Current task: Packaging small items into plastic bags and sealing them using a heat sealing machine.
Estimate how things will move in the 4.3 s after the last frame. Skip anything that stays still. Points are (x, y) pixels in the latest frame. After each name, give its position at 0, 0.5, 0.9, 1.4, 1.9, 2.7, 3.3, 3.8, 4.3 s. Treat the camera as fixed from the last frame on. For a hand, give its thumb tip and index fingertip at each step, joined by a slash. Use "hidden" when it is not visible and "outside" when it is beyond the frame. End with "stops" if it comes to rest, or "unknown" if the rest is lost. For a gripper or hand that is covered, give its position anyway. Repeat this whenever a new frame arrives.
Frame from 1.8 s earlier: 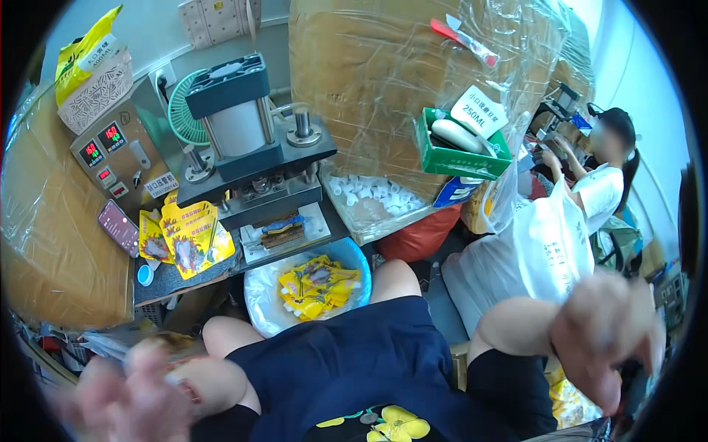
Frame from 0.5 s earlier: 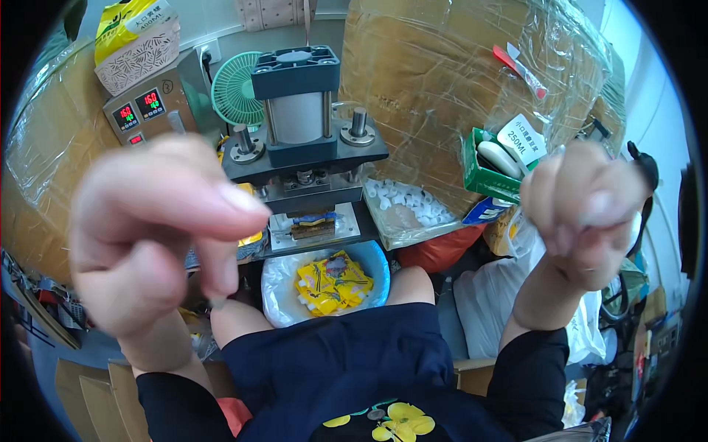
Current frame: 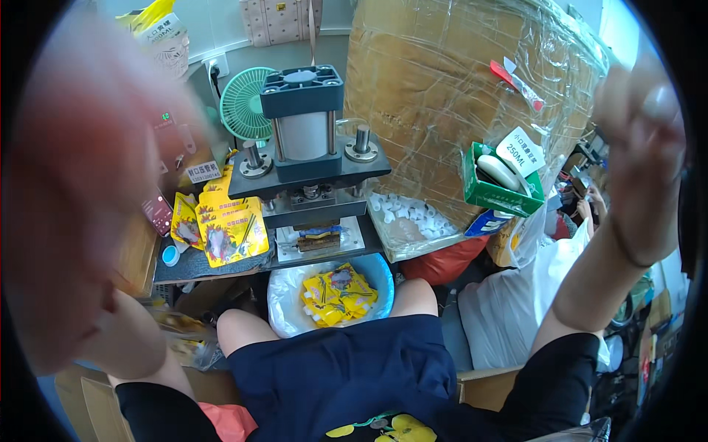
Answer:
yellow printed pouch: (234, 235) (234, 235) (247, 248) (322, 277) (355, 297) (326, 270) (326, 270) hidden hidden
yellow printed pouch: hidden hidden hidden (237, 235) (237, 235) (237, 235) (239, 256) stops
white plastic spout: hidden hidden (386, 300) (363, 254) (374, 268) (321, 259) (285, 251) hidden hidden

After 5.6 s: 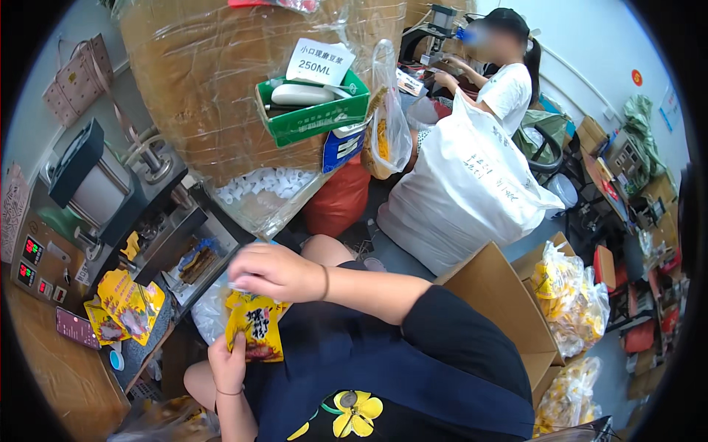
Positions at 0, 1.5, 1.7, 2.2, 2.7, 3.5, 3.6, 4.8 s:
yellow printed pouch: (254, 324) (230, 288) (231, 289) (232, 289) hidden hidden hidden hidden
yellow printed pouch: (135, 312) (135, 312) (135, 312) (170, 330) (232, 301) (228, 289) (228, 289) hidden
yellow printed pouch: hidden hidden hidden (139, 310) (139, 310) (148, 314) (154, 316) (219, 290)
left hand: (240, 339)/(241, 332) (224, 297)/(225, 282) (220, 293)/(219, 277) (187, 336)/(170, 322) (228, 303)/(238, 301) (169, 319)/(150, 305) (170, 323)/(155, 310) (215, 292)/(215, 279)
right hand: (240, 292)/(242, 284) (264, 198)/(257, 192) (263, 201)/(260, 195) (265, 188)/(267, 186) (208, 269)/(206, 264) (270, 188)/(267, 182) (269, 187)/(266, 182) (266, 204)/(255, 195)

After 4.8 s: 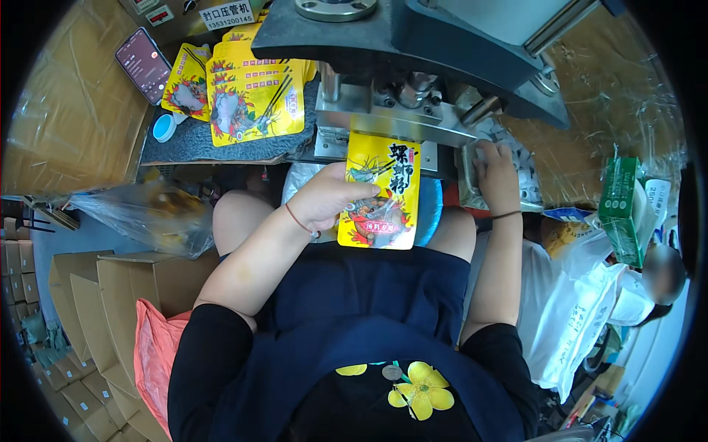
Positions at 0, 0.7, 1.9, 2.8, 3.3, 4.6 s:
yellow printed pouch: (257, 108) (345, 185) (380, 189) hidden hidden hidden
yellow printed pouch: hidden (255, 97) (254, 101) (396, 228) (379, 188) hidden
yellow printed pouch: hidden hidden hidden (257, 105) (257, 105) (378, 187)
left hand: (370, 183)/(379, 168) (339, 199)/(333, 195) (284, 124)/(265, 100) (393, 233)/(404, 222) (301, 129)/(277, 103) (367, 186)/(372, 170)
right hand: (480, 162)/(481, 144) (458, 186)/(471, 175) (486, 162)/(491, 150) (460, 169)/(454, 150) (482, 160)/(483, 144) (484, 160)/(487, 146)

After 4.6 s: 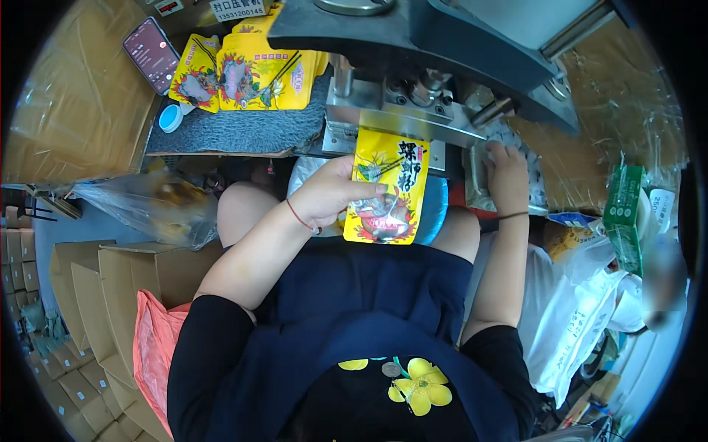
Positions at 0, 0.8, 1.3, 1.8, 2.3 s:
yellow printed pouch: (263, 80) (268, 119) (393, 214) (389, 184) (390, 186)
yellow printed pouch: hidden (268, 92) (268, 92) (268, 92) (290, 145)
white plastic spout: hidden (512, 174) (412, 171) hidden hidden
left hand: (376, 184)/(380, 168) (295, 143)/(287, 107) (385, 215)/(389, 215) (387, 185)/(398, 171) (282, 159)/(291, 136)
right hand: (491, 163)/(495, 149) (507, 173)/(513, 165) (428, 173)/(429, 173) (471, 194)/(465, 191) (449, 201)/(448, 184)

